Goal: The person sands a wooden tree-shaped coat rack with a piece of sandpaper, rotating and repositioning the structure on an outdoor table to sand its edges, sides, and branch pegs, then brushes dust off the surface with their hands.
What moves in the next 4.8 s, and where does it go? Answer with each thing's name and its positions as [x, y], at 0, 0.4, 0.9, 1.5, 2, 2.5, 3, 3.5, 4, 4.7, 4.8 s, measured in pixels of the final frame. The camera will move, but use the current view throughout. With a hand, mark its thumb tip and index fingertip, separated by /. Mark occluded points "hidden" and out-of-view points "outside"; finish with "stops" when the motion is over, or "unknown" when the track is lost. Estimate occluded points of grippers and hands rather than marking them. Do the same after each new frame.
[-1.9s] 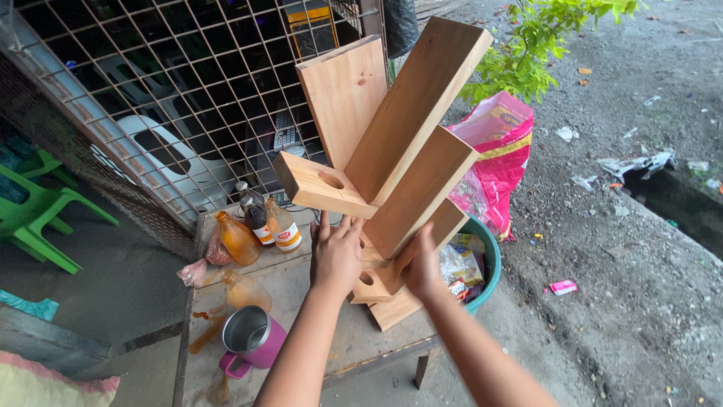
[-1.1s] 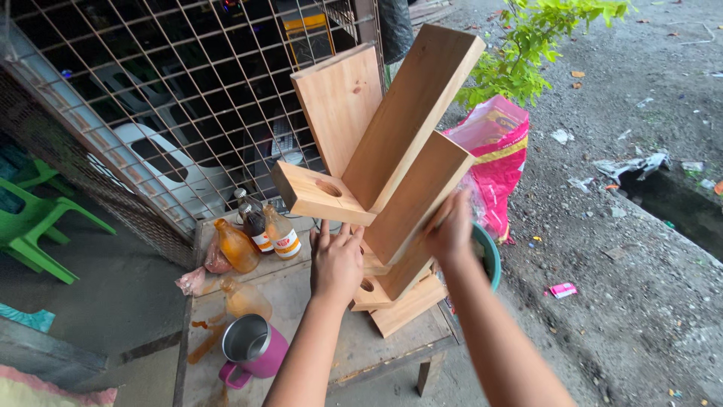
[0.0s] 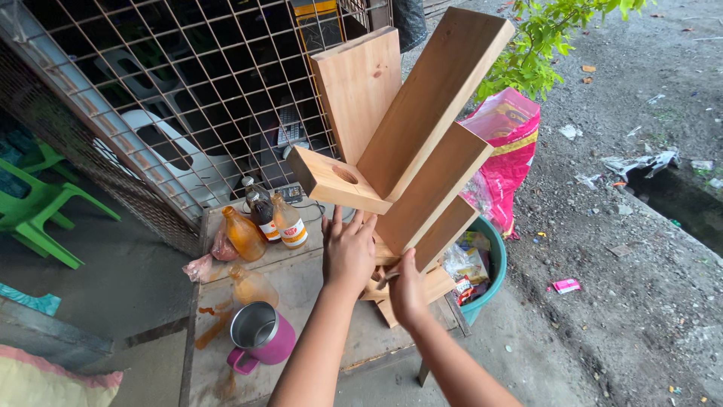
wooden tree-shaped rack: [390, 190] [385, 186] [388, 184] [385, 186] [382, 188] [380, 180] [391, 193] [361, 193] [369, 196] [375, 184] [369, 186]
reddish-brown sandpaper piece: [386, 276] hidden hidden hidden [465, 175] [486, 196] [481, 199] [411, 202] [426, 216] hidden hidden
left hand: [369, 236]/[373, 216] [369, 238]/[374, 220] [368, 240]/[378, 223] [358, 238]/[325, 212] [436, 202]/[427, 184] [472, 180]/[452, 150] [410, 243]/[422, 200] [374, 248]/[374, 216] [370, 246]/[398, 215] [410, 208]/[433, 193] [407, 213]/[432, 194]
right hand: [423, 228]/[399, 221] [444, 196]/[431, 191] [456, 184]/[446, 166] [460, 135]/[451, 128] [469, 190]/[464, 169] [511, 177]/[483, 171] [519, 174]/[494, 173] [393, 243]/[399, 204] [420, 220]/[460, 194] [441, 219]/[466, 199] [423, 231]/[456, 206]

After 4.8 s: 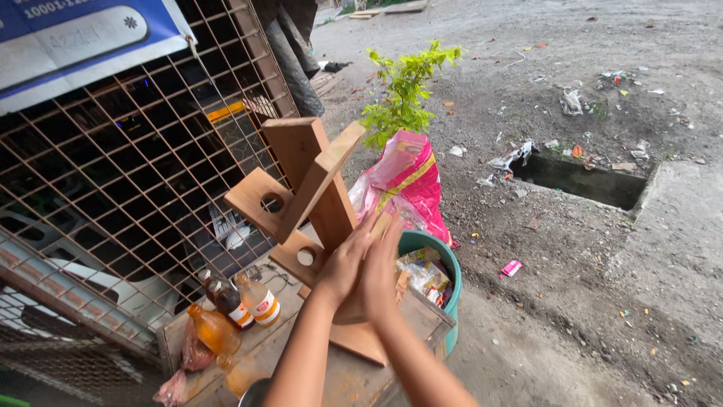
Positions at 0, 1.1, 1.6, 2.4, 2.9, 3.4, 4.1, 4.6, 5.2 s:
wooden tree-shaped rack: [328, 224] [326, 221] [328, 222] [332, 222] [336, 217] [340, 220] [341, 224] [342, 225] [352, 255]
reddish-brown sandpaper piece: hidden hidden hidden [383, 218] [372, 217] [388, 231] [369, 223] [426, 228] [340, 233]
left hand: [365, 232]/[377, 213] [366, 232]/[378, 214] [365, 233]/[377, 216] [364, 237]/[377, 222] [386, 241]/[371, 235] [386, 239]/[370, 230] [384, 245]/[367, 236] [380, 255]/[361, 234] [336, 229]/[322, 220]
right hand: [382, 240]/[398, 216] [368, 256]/[382, 226] [381, 236]/[394, 210] [405, 224]/[387, 211] [391, 242]/[373, 216] [397, 239]/[376, 213] [393, 246]/[372, 221] [444, 213]/[420, 217] [377, 199]/[360, 216]

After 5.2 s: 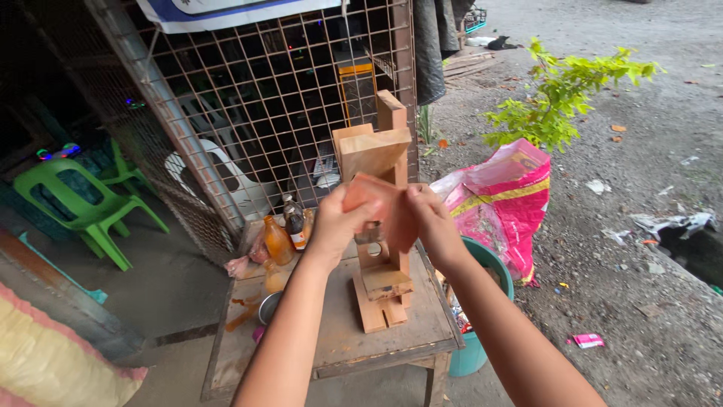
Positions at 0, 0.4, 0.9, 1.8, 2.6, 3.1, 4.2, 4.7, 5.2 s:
wooden tree-shaped rack: [382, 232] [373, 213] [373, 207] [374, 208] [373, 198] [381, 187] [390, 188] [392, 180] [390, 177]
reddish-brown sandpaper piece: [382, 209] [304, 227] [344, 248] [350, 255] [389, 215] [409, 208] [423, 208] [430, 202] [438, 196]
left hand: [376, 204]/[372, 192] [301, 245]/[292, 246] [351, 252]/[338, 228] [357, 258]/[339, 228] [386, 215]/[400, 218] [409, 204]/[423, 211] [423, 218]/[437, 203] [431, 221]/[447, 202] [433, 223]/[448, 205]
right hand: [429, 195]/[409, 203] [399, 215]/[386, 212] [395, 221]/[378, 227] [393, 223]/[377, 230] [367, 251]/[398, 217] [369, 240]/[423, 216] [385, 239]/[429, 213] [384, 239]/[437, 210] [388, 236]/[435, 208]

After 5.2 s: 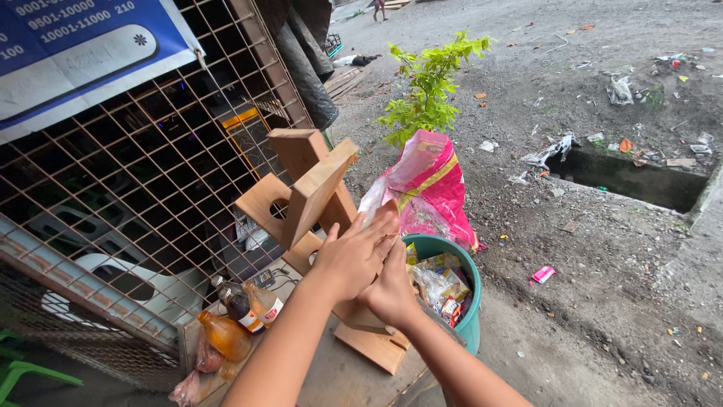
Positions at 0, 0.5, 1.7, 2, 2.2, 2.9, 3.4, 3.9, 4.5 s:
reddish-brown sandpaper piece: [382, 215] [383, 214] [373, 230] [368, 223] [370, 224] [345, 253] [351, 249] [349, 246] [342, 251]
left hand: [389, 245]/[395, 219] [392, 244]/[398, 224] [382, 280]/[392, 255] [384, 266]/[391, 243] [382, 274]/[390, 250] [358, 307]/[368, 271] [362, 302]/[370, 270] stops
right hand: [349, 278]/[383, 227] [345, 280]/[377, 229] [348, 283]/[368, 242] [348, 277]/[373, 234] [346, 281]/[362, 238] [352, 278]/[388, 236] stops

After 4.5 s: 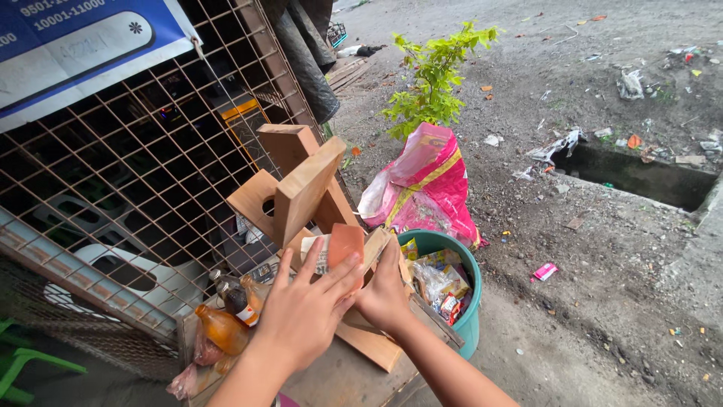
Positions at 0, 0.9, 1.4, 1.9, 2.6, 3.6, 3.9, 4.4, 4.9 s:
wooden tree-shaped rack: [321, 215] [330, 207] [333, 234] [333, 236] [333, 236] [335, 222] stops
reddish-brown sandpaper piece: [337, 249] [368, 224] [353, 327] [404, 295] [471, 289] [412, 281] [411, 283] [408, 286] [407, 291]
left hand: [352, 297]/[362, 265] [382, 272]/[394, 244] [350, 343]/[356, 327] [396, 300]/[399, 296] [423, 285]/[422, 273] [394, 282]/[417, 282] [394, 281]/[417, 278] [395, 281]/[417, 280] [406, 284]/[423, 277]
right hand: [341, 284]/[386, 229] [351, 269]/[375, 225] [358, 283]/[392, 225] [438, 307]/[422, 278] [484, 295]/[472, 284] [388, 314]/[409, 285] [399, 306]/[420, 279] [390, 316]/[409, 286] [404, 310]/[421, 282]

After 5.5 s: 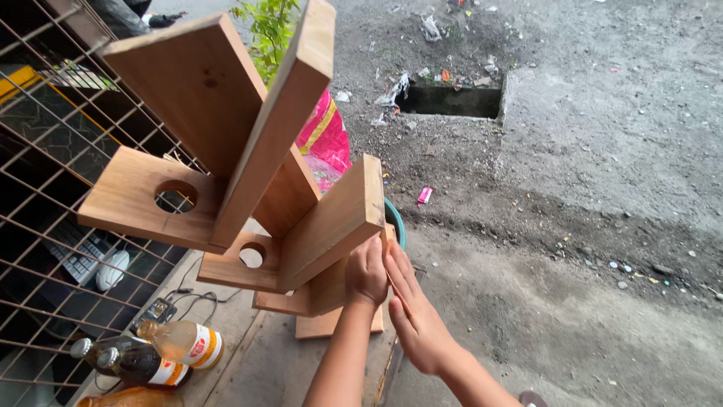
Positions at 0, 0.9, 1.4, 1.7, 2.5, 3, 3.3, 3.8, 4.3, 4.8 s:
reddish-brown sandpaper piece: [386, 243] hidden hidden hidden hidden [405, 262] hidden hidden hidden hidden
right hand: [384, 280]/[383, 239] [379, 258]/[377, 227] [382, 261]/[381, 227] [380, 251]/[374, 224] [391, 247]/[392, 219] [396, 262]/[398, 235] [392, 244]/[394, 215] [385, 283]/[381, 242] [383, 257]/[377, 228] [385, 243]/[378, 220]

